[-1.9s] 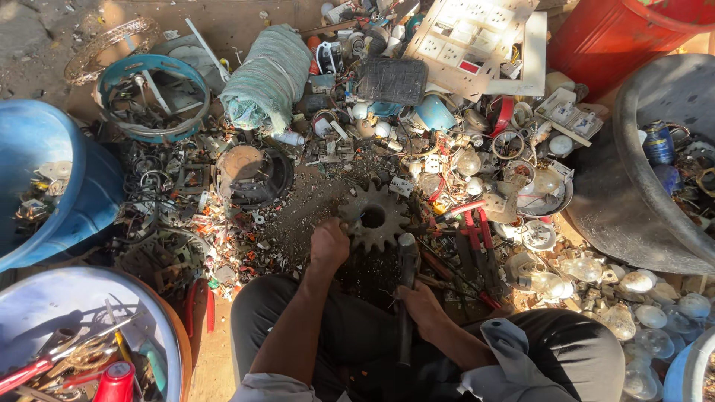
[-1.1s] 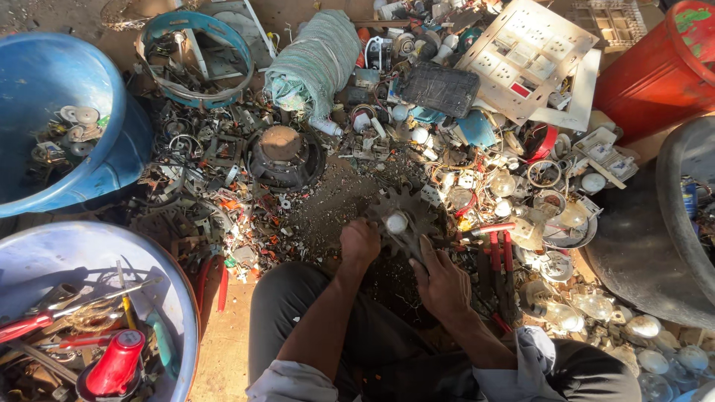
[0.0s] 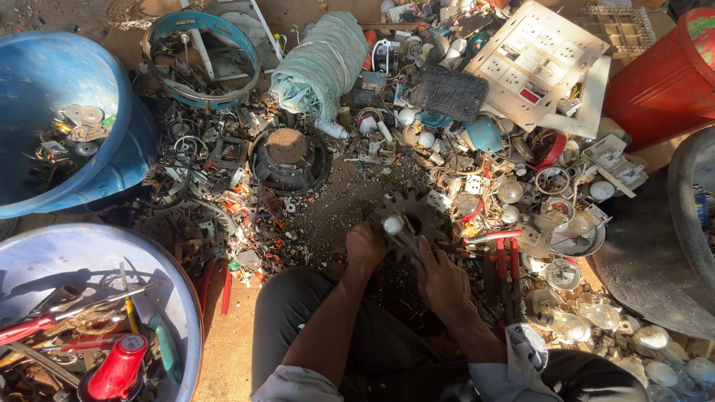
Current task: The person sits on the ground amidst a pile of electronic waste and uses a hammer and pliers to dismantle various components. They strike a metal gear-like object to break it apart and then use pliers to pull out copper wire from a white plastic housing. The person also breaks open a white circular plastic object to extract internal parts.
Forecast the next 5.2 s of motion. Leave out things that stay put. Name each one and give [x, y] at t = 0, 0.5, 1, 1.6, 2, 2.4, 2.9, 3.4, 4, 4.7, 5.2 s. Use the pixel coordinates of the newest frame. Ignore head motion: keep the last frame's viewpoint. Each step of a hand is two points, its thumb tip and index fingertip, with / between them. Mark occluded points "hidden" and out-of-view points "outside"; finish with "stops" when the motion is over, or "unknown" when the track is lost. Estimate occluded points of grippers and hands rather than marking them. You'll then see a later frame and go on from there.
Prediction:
metal hammer: [406, 242] [416, 236] [407, 239] [443, 241] [416, 234] [422, 231] [414, 232] [420, 232] [440, 261] [434, 253] [443, 264]
small metal part with wire: hidden hidden hidden [387, 219] hidden hidden hidden hidden [421, 282] [420, 321] [388, 294]
left hand: [381, 229]/[377, 236] [378, 227]/[375, 234] [380, 227]/[378, 227] [387, 219]/[385, 220] [384, 228]/[386, 218] [382, 229]/[383, 222] [380, 226]/[383, 216] [380, 225]/[381, 213] [424, 291]/[426, 275] [419, 325]/[421, 316] [384, 290]/[393, 280]
right hand: [416, 263]/[424, 239] [423, 255]/[433, 230] [415, 258]/[423, 234] [435, 255]/[445, 238] [416, 257]/[428, 234] [420, 257]/[432, 233] [418, 261]/[431, 238] [420, 257]/[432, 236] [434, 295]/[432, 284] [449, 306]/[441, 311] [455, 320]/[444, 317]

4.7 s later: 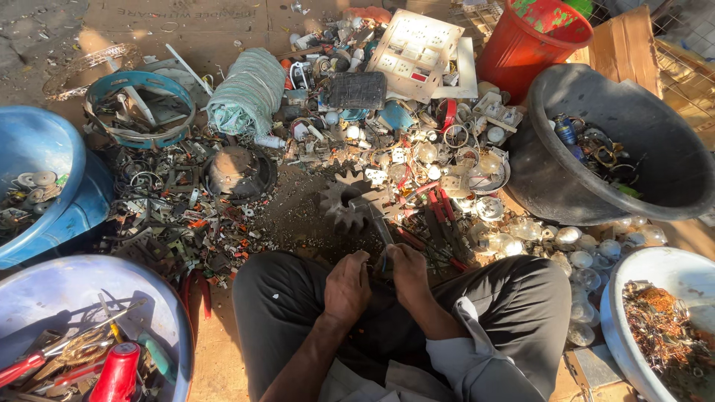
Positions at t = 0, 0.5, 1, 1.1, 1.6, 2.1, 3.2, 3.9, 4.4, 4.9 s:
small metal part with wire: [366, 261] [337, 249] hidden hidden hidden hidden hidden hidden hidden hidden
left hand: [364, 261]/[363, 252] [332, 245]/[339, 237] [347, 239]/[351, 234] [352, 242]/[355, 238] [405, 268]/[407, 258] [313, 238]/[314, 232] [310, 200]/[300, 193] [311, 202]/[308, 202] [313, 202]/[310, 202] [310, 204]/[311, 207]
right hand: [388, 246]/[384, 253] [393, 252]/[386, 255] [474, 136]/[464, 127] [422, 191]/[414, 186] [406, 256]/[394, 261] [510, 264]/[489, 257] [386, 186]/[386, 181] [314, 156]/[311, 133] [402, 137]/[398, 122] [335, 138]/[330, 122]

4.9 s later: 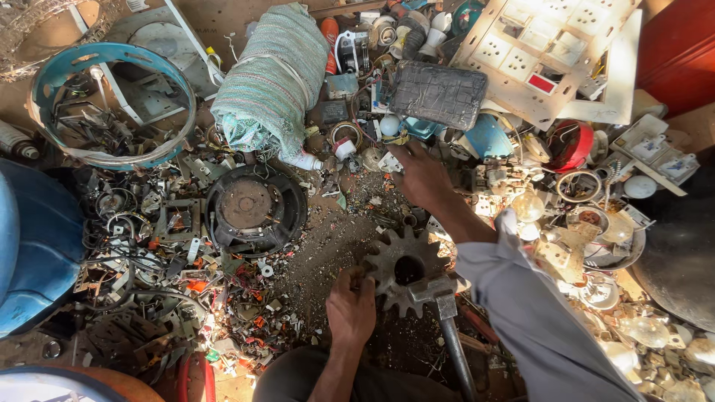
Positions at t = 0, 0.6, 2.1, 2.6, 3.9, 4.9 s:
white plastic socket insert: [391, 162] [405, 293] [445, 338] [448, 337] [396, 322] [401, 328]
red-handled screwdriver: hidden hidden hidden hidden [475, 332] [434, 355]
left hand: [362, 280]/[362, 278] [379, 289]/[408, 286] [445, 355]/[447, 333] [442, 349]/[450, 332] [394, 322]/[389, 295] [406, 311]/[417, 308]
right hand: [399, 178]/[395, 155] [410, 314]/[423, 310] [460, 351]/[451, 351] [467, 343]/[449, 350] [480, 308]/[495, 313] [443, 367]/[438, 364]

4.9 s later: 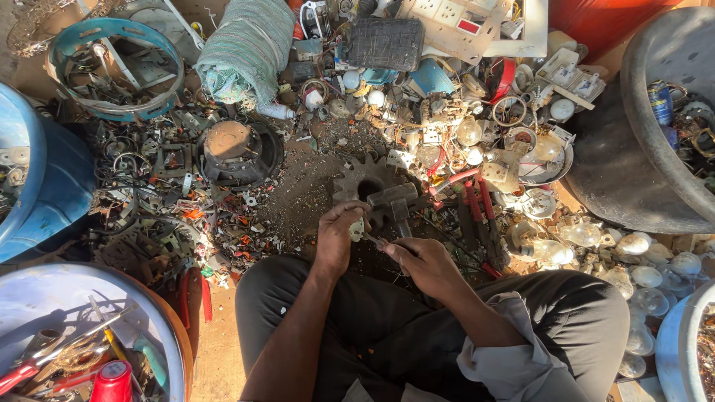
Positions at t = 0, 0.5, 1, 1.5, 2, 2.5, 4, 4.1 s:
white plastic socket insert: [356, 229] [361, 228] [360, 221] [358, 218] [361, 219] [373, 238] [365, 253] [363, 252]
red-handled screwdriver: [382, 243] [381, 245] [380, 249] [379, 242] [382, 242] [390, 241] [378, 263] [377, 260]
left hand: [359, 210]/[368, 209] [363, 215]/[372, 211] [363, 222]/[371, 214] [361, 220]/[368, 213] [365, 220]/[370, 210] [365, 215]/[378, 215] [367, 230]/[378, 240] [365, 233]/[377, 241]
right hand: [388, 249]/[388, 254] [390, 242]/[389, 262] [384, 251]/[380, 249] [382, 254]/[381, 242] [390, 246]/[393, 238] [379, 243]/[397, 249] [371, 270]/[382, 267] [373, 268]/[385, 266]

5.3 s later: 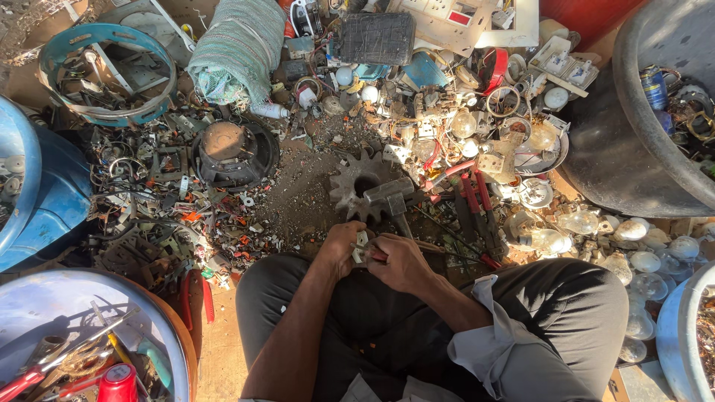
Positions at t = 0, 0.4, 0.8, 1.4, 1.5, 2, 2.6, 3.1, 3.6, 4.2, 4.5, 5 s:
white plastic socket insert: [361, 247] [360, 246] [361, 246] [361, 245] [361, 245] [337, 227] [374, 228] [359, 215] [374, 217] [372, 222] stops
red-handled screwdriver: [378, 255] [377, 253] [376, 252] [377, 250] [376, 251] [385, 235] [381, 239] [379, 241] [365, 260] stops
left hand: [362, 222]/[372, 232] [360, 222]/[369, 231] [359, 221]/[369, 230] [359, 221]/[369, 229] [358, 221]/[369, 229] [324, 200]/[339, 205] [361, 214]/[371, 203] [356, 208]/[362, 202] [371, 218]/[375, 212] [367, 215]/[376, 215] stops
right hand: [369, 260]/[380, 258] [369, 259]/[378, 256] [368, 258]/[379, 256] [371, 259]/[381, 256] [369, 257]/[380, 256] [372, 246]/[376, 235] [384, 232]/[391, 237] [377, 240]/[381, 231] [382, 226]/[386, 218] stops

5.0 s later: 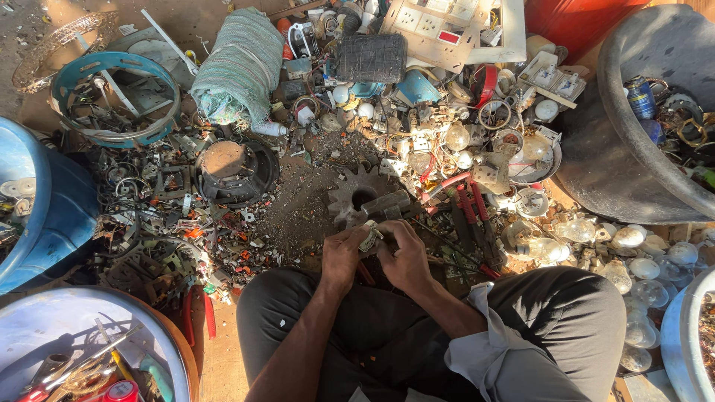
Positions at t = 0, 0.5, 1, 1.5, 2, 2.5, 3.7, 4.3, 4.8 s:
white plastic socket insert: [370, 237] [363, 233] [365, 240] [365, 245] [368, 260] [391, 225] [314, 213] outside hidden
left hand: [363, 227]/[372, 226] [355, 222]/[365, 221] [355, 226]/[370, 227] [352, 226]/[369, 229] [362, 238]/[375, 239] [362, 229]/[363, 225] [309, 219]/[315, 218] outside [361, 245]/[357, 228]
right hand: [378, 236]/[380, 229] [374, 243]/[377, 233] [377, 236]/[377, 231] [375, 242]/[375, 232] [374, 251]/[375, 244] [405, 223]/[404, 219] [388, 253]/[382, 251] [384, 279]/[376, 274] [622, 294]/[607, 276]

